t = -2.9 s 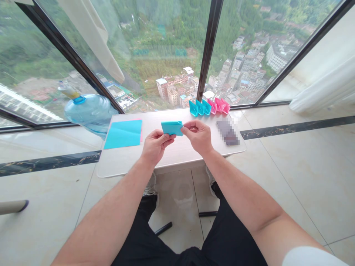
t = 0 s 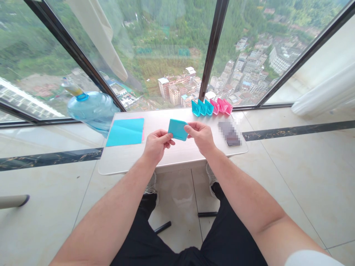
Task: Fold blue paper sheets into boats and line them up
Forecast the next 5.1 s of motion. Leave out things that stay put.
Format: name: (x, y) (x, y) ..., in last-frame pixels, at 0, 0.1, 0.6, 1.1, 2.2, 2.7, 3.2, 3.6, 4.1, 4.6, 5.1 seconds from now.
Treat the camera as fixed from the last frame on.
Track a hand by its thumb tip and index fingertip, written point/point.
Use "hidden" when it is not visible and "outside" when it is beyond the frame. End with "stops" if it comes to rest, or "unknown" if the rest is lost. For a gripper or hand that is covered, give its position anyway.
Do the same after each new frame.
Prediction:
folded blue paper: (178, 129) (179, 130) (183, 135) (184, 142) (172, 128) (176, 128) (173, 127) (176, 128) (176, 134) (176, 137) (178, 137)
left hand: (175, 134)/(170, 137) (176, 135)/(171, 138) (179, 139)/(174, 141) (180, 144)/(176, 145) (169, 134)/(165, 136) (171, 134)/(167, 136) (170, 133)/(166, 135) (172, 134)/(167, 136) (172, 137)/(167, 139) (170, 140)/(166, 141) (172, 137)/(171, 132)
right hand: (184, 126)/(185, 127) (185, 125)/(186, 128) (184, 127)/(185, 129) (183, 129)/(183, 132) (182, 131)/(185, 135) (179, 132)/(182, 136) (180, 130)/(182, 134) (182, 128)/(184, 132) (181, 130)/(185, 133) (181, 135)/(184, 136) (180, 137)/(184, 138)

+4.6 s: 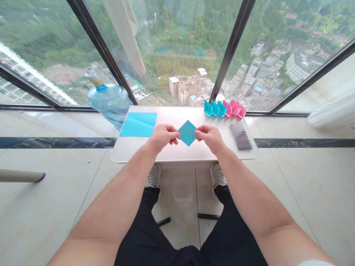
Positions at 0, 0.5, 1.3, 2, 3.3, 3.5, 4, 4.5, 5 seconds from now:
left hand: (182, 136)/(178, 136) (184, 133)/(183, 128) (185, 134)/(184, 122) (185, 131)/(182, 127) (181, 131)/(181, 127) (180, 131)/(181, 127) (179, 130)/(178, 128) (178, 129)/(177, 128) (193, 132)/(184, 127)
right hand: (193, 132)/(195, 133) (192, 134)/(196, 136) (195, 129)/(196, 124) (195, 128)/(193, 129) (198, 131)/(194, 127) (197, 132)/(193, 128) (197, 132)/(194, 129) (198, 133)/(194, 130) (194, 134)/(191, 134)

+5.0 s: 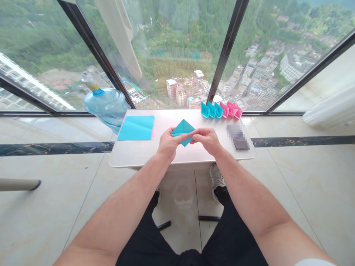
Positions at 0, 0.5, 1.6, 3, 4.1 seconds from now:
right hand: (192, 137)/(189, 136) (189, 131)/(190, 131) (194, 131)/(195, 129) (191, 130)/(192, 132) (194, 130)/(193, 132)

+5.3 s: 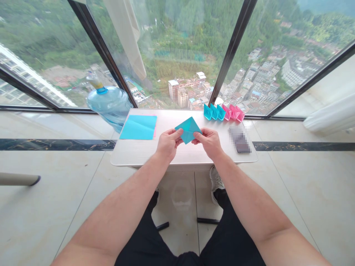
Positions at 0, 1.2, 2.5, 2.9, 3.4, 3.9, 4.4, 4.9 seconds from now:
left hand: (185, 128)/(184, 131) (193, 134)/(189, 134) (183, 126)/(181, 133) (191, 135)/(187, 134) (185, 130)/(185, 139) (186, 133)/(181, 126) (185, 130)/(184, 135) (184, 136)/(186, 133)

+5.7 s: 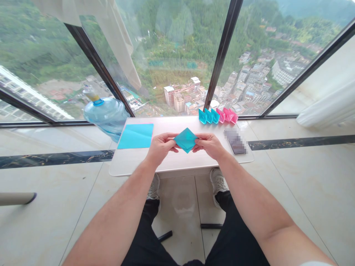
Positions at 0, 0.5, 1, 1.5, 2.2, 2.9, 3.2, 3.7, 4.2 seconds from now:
left hand: (179, 142)/(181, 136) (178, 142)/(177, 140) (177, 143)/(176, 142) (184, 144)/(182, 140) (185, 141)/(181, 140) (187, 144)/(184, 145) stops
right hand: (194, 141)/(189, 137) (194, 143)/(191, 141) (194, 145)/(192, 144) (193, 147)/(188, 146) (190, 140)/(192, 140) (188, 140)/(189, 141) stops

